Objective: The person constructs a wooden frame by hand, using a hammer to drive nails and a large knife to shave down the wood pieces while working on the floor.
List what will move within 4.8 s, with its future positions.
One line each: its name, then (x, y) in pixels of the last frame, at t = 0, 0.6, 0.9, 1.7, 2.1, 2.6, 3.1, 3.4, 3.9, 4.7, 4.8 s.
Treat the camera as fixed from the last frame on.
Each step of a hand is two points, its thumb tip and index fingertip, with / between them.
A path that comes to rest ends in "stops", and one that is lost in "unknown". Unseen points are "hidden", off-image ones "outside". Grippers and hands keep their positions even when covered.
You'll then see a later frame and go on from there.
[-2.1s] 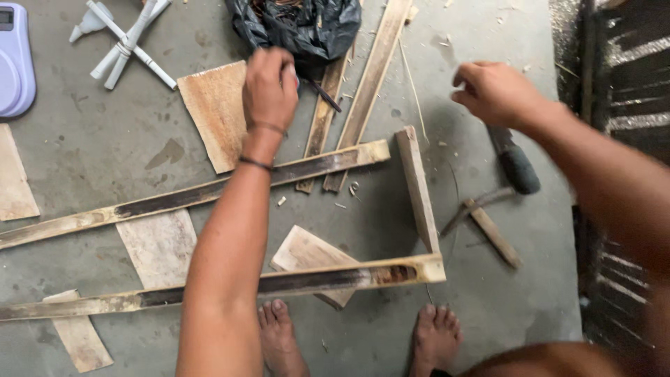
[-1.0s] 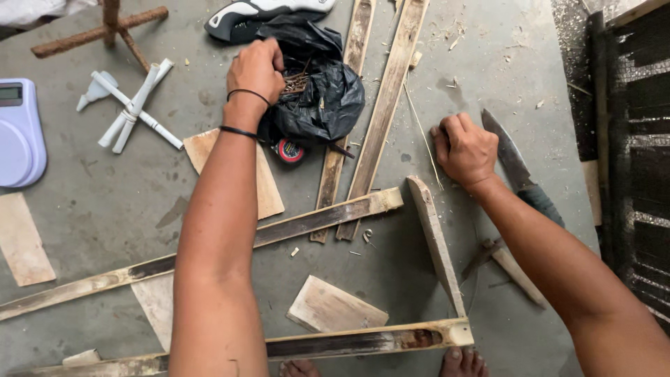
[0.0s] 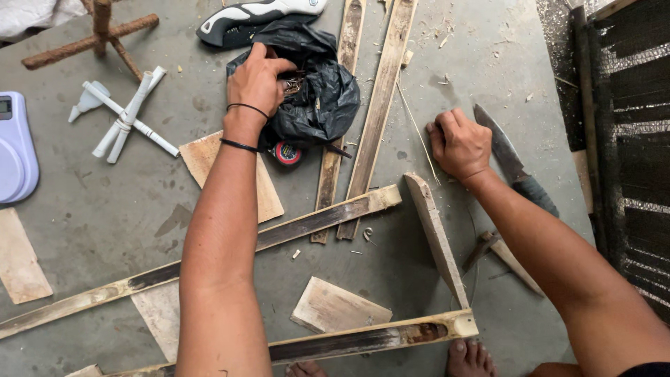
wooden-handled hammer: (504, 253) (504, 253) (504, 253) (489, 238) (572, 262) (526, 259) (536, 252) (534, 255) (530, 251) (552, 250) (557, 250)
left hand: (279, 83)/(292, 72) (280, 75)/(276, 74) (294, 71)/(288, 67) (584, 348)/(598, 336) (489, 275)/(505, 267) (489, 222)/(490, 204) (492, 222)/(487, 206) (491, 222)/(486, 206) (489, 220)/(486, 205) (505, 234)/(502, 224) (532, 269)/(530, 264)
right hand: (430, 124)/(439, 126) (432, 122)/(442, 124) (432, 119)/(441, 121) (509, 268)/(508, 244) (553, 288)/(557, 267) (524, 280)/(529, 270) (527, 271)/(536, 261) (525, 272)/(534, 262) (520, 267)/(530, 259) (545, 263)/(554, 256) (548, 265)/(562, 258)

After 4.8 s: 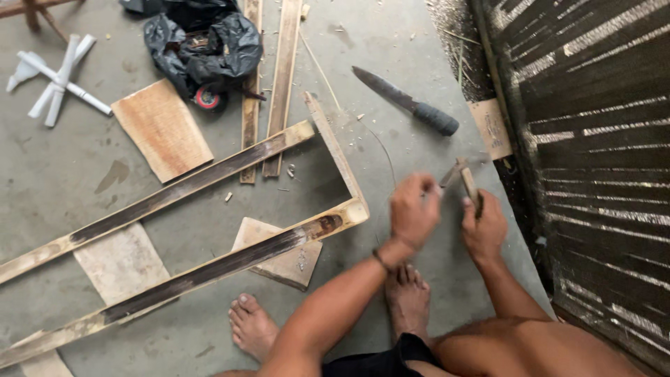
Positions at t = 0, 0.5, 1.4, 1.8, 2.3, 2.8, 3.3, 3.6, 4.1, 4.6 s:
wooden-handled hammer: (468, 182) (444, 186) (449, 200) stops
long bamboo strip with dark groove: (160, 197) (160, 197) (136, 209) (124, 193) (128, 197) (130, 200) (130, 200) (130, 200) (133, 169) (176, 115)
wooden end board of the frame: (334, 147) (334, 147) (330, 145) (330, 144) (328, 154) (331, 155) (331, 155) (331, 156) (337, 162) (339, 158)
left hand: (437, 189)/(433, 183) (288, 212)/(295, 199) (233, 183)/(238, 181) (206, 181)/(211, 170) (217, 184)/(222, 175) (219, 186)/(221, 178) (225, 184)/(222, 178) (226, 186)/(223, 179) (281, 163)/(277, 149) (298, 161)/(302, 146)
right hand: (466, 200)/(477, 192) (445, 196)/(454, 175) (332, 170)/(328, 114) (328, 162)/(329, 113) (319, 128)/(317, 88) (314, 121)/(307, 92) (314, 121)/(307, 94) (314, 121)/(306, 93) (325, 135)/(313, 102) (331, 155)/(317, 125)

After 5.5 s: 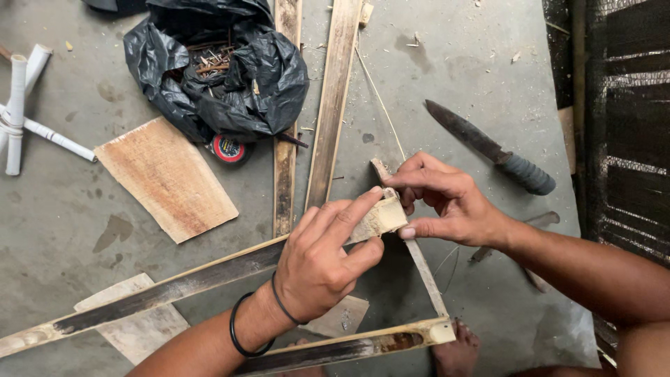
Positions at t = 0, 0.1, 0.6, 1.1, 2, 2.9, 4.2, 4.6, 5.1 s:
long bamboo strip with dark groove: (207, 276) (207, 276) (200, 278) (177, 272) (180, 277) (212, 279) (164, 283) stops
wooden end board of the frame: (415, 251) (415, 251) (423, 271) (427, 287) (445, 284) (431, 256) (415, 281) stops
left hand: (368, 251)/(372, 244) (367, 250)/(372, 243) (362, 260)/(374, 251) (385, 251)/(376, 245) (386, 244)/(384, 237) (385, 251)/(379, 239) (364, 273)/(366, 269) (322, 158)/(318, 147) (325, 129)/(308, 119)
right hand: (407, 237)/(386, 184) (406, 236)/(386, 184) (407, 240)/(387, 185) (484, 208)/(475, 177) (413, 230)/(393, 185) (415, 240)/(390, 193) (430, 216)/(427, 179) (441, 202)/(439, 177) (456, 213)/(454, 190)

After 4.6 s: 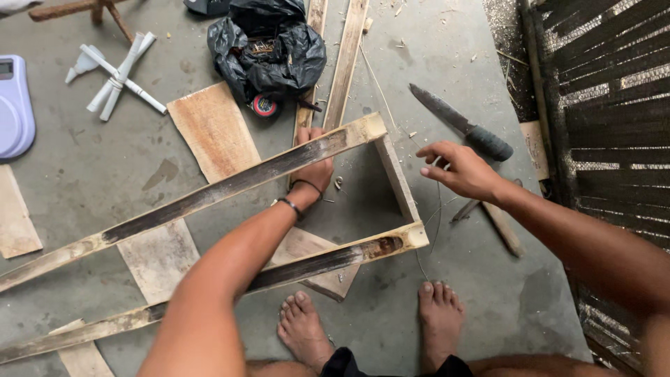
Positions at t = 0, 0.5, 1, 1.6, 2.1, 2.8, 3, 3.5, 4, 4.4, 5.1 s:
wooden-handled hammer: (494, 215) (494, 215) (485, 220) (491, 208) (475, 183) (463, 174) (465, 171) (458, 128) (424, 128) (432, 123) (424, 126)
left hand: (329, 147)/(327, 136) (333, 131)/(321, 124) (332, 134)/(328, 132) (370, 188)/(372, 179) (380, 117)/(379, 105) (383, 121)/(377, 117) (383, 123)/(378, 120) (384, 128)/(381, 123) (383, 127)/(372, 101) stops
right hand: (422, 170)/(419, 154) (436, 184)/(432, 169) (469, 214)/(464, 198) (492, 224)/(499, 201) (475, 196)/(482, 176) (464, 192)/(468, 172) (465, 191)/(466, 169) (473, 158)/(462, 116) (448, 164)/(443, 129) (451, 164)/(447, 129) (445, 163)/(435, 125)

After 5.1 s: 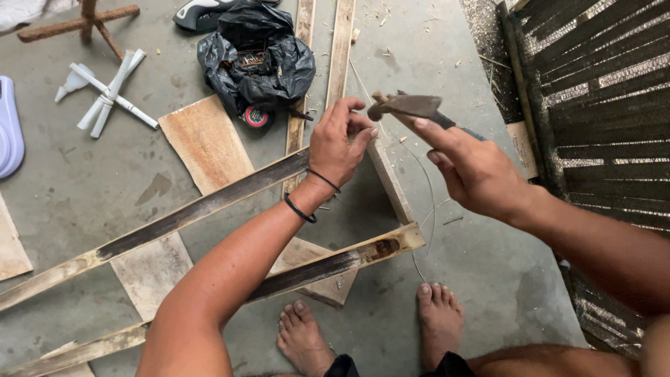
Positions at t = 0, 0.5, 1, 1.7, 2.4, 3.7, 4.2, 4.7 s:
wooden-handled hammer: (408, 118) (435, 117) (413, 138) (415, 143) (418, 135) (415, 121) (413, 126) (411, 133)
left hand: (373, 131)/(362, 106) (384, 147)/(356, 123) (384, 152)/(361, 119) (385, 154)/(368, 120) (384, 153)/(367, 116) (375, 149)/(368, 113) (376, 148)/(368, 126) (375, 148)/(365, 114)
right hand: (433, 158)/(420, 120) (419, 154)/(429, 144) (394, 178)/(410, 167) (396, 180)/(410, 167) (407, 169)/(416, 163) (434, 161)/(435, 123) (433, 166)/(433, 128) (433, 169)/(430, 136)

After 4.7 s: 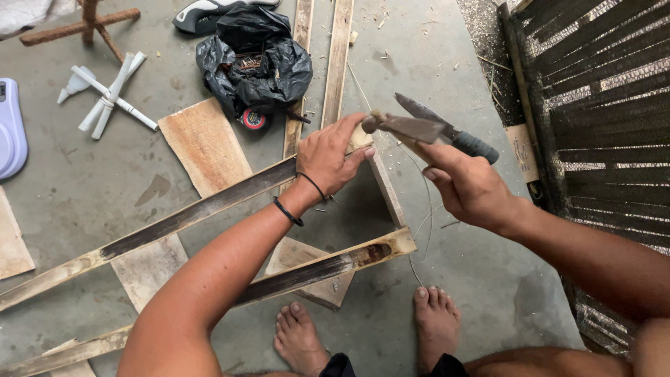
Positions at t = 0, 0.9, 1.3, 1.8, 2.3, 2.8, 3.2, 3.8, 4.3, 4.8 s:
wooden-handled hammer: (406, 136) (420, 128) (411, 126) (416, 119) (415, 118) (414, 120) (405, 135) (393, 144) (415, 120) (414, 126)
left hand: (372, 151)/(361, 117) (371, 151)/(365, 117) (372, 151)/(366, 117) (370, 150)/(366, 112) (372, 152)/(367, 111) (373, 152)/(369, 112) (373, 150)/(367, 116) (373, 150)/(366, 118) (373, 150)/(367, 117) (371, 135)/(363, 113)
right hand: (429, 172)/(425, 139) (443, 171)/(441, 159) (431, 163)/(430, 135) (436, 158)/(439, 121) (435, 158)/(437, 120) (433, 160)/(433, 123) (428, 172)/(426, 139) (423, 178)/(410, 147) (423, 160)/(429, 128) (428, 160)/(433, 133)

